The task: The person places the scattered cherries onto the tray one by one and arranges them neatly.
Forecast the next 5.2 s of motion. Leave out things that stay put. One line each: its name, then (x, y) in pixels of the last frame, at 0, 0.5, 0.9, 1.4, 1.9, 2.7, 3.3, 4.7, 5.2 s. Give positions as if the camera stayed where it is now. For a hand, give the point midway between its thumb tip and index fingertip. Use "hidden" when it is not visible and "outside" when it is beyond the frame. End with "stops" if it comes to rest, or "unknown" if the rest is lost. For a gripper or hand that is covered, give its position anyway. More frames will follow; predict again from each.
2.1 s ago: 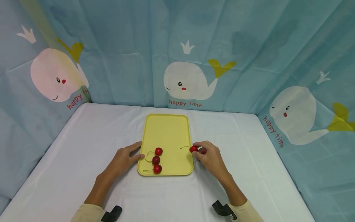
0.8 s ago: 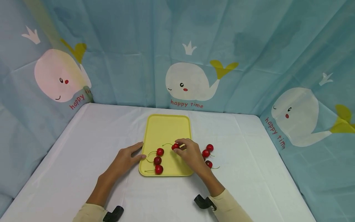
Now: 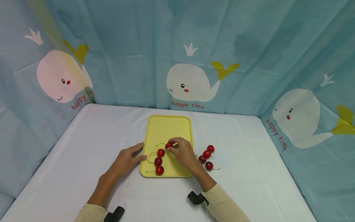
red cherry with stem: (169, 146) (165, 145) (164, 145) (163, 143) stops
right hand: (164, 146) (159, 145) (159, 145) (158, 144) (160, 144) (171, 148) (179, 151) (199, 161) (203, 166)

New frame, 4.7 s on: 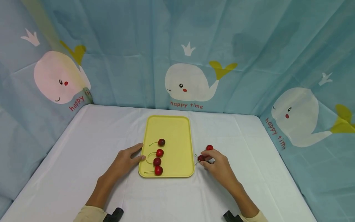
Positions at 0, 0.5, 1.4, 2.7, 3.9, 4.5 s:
red cherry with stem: hidden (208, 165) (209, 163) (202, 161) (188, 164) (184, 166)
right hand: (198, 161) (202, 166) (202, 165) (196, 163) (182, 166) (178, 168)

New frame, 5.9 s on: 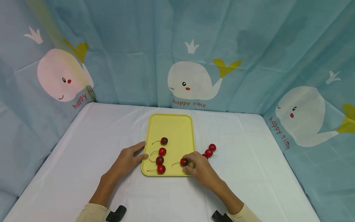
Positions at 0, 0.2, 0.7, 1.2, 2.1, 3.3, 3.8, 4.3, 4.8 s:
right hand: (180, 166) (179, 166) (180, 168) (183, 166) (194, 162) (200, 163) (201, 163) (201, 162) (199, 159)

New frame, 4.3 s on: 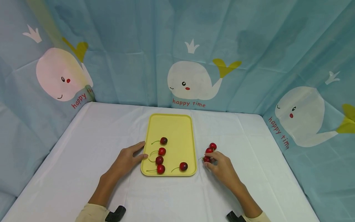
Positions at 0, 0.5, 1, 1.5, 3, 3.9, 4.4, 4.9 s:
dark red cherry with stem: (207, 159) (204, 157) (198, 155) (193, 155) (185, 157) stops
right hand: (201, 162) (199, 159) (193, 158) (187, 158) (179, 157) (182, 158) (189, 157) (197, 155)

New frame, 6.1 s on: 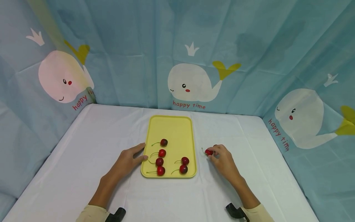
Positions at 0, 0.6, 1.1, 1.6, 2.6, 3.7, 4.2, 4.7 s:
red cherry with stem: (209, 152) (207, 153) (206, 152) (203, 149) (191, 150) (186, 151) stops
right hand: (205, 156) (201, 157) (200, 155) (198, 151) (186, 153) (180, 153) stops

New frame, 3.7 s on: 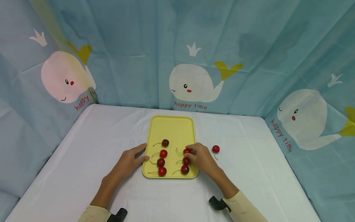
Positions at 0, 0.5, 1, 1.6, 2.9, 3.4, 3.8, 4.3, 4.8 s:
red cherry with stem: (216, 149) (216, 149) (216, 149) (216, 149) (216, 149) (217, 150) (217, 151) (213, 148) (206, 145)
right hand: (182, 154) (182, 154) (184, 153) (192, 151) (211, 148) (213, 152) (212, 153) (208, 149) (200, 146)

